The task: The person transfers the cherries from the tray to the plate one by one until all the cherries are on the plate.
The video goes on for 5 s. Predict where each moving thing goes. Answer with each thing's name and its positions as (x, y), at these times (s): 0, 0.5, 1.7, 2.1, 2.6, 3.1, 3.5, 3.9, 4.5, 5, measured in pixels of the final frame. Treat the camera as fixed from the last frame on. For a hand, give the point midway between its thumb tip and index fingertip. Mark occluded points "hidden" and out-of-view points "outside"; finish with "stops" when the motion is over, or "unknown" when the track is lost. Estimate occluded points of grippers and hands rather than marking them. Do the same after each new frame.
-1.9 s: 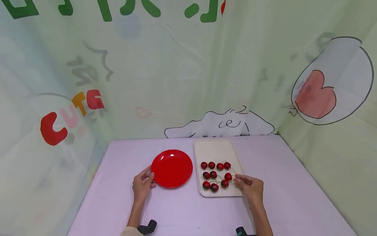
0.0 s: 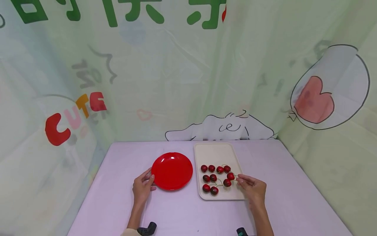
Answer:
pair of red cherries: (229, 180) (226, 179) (224, 176) (223, 176) (220, 174) (217, 174) (215, 174) (214, 174) (212, 174) (210, 173)
right hand: (247, 177) (246, 177) (242, 172) (241, 172) (238, 172) (235, 171) (233, 170) (233, 170) (231, 170) (228, 169)

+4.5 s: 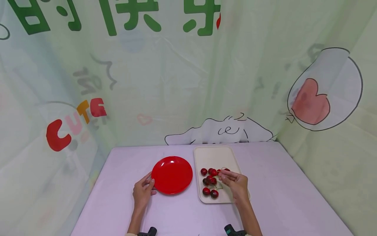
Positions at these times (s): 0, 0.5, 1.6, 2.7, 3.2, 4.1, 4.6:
pair of red cherries: (211, 176) (209, 175) (207, 174) (201, 174) (198, 174) (190, 176) (185, 176)
right hand: (230, 173) (227, 172) (225, 171) (219, 170) (216, 171) (209, 171) (204, 170)

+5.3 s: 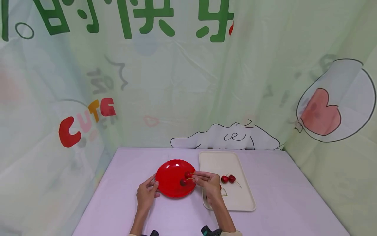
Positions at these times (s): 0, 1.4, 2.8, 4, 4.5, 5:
pair of red cherries: (186, 179) (178, 178) (170, 180) (166, 181) stops
right hand: (204, 174) (196, 171) (187, 172) (183, 174) (181, 174) (179, 174)

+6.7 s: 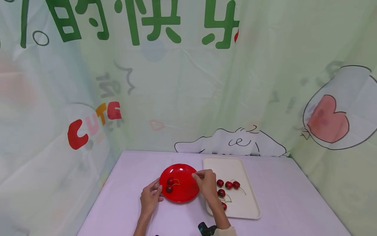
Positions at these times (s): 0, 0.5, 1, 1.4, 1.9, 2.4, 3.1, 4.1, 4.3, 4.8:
right hand: (203, 173) (212, 174) (224, 177) (234, 179) (242, 185) (240, 194) stops

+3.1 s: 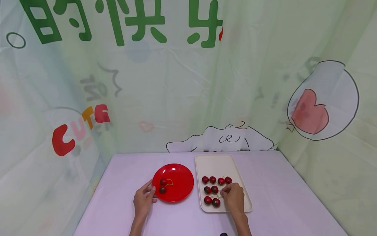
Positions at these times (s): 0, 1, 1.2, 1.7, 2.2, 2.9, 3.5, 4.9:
pair of red cherries: (216, 196) (214, 196) (214, 196) (215, 196) (215, 195) (215, 193) (215, 192) (210, 188)
right hand: (230, 191) (231, 190) (231, 190) (231, 189) (232, 189) (232, 189) (232, 188) (228, 184)

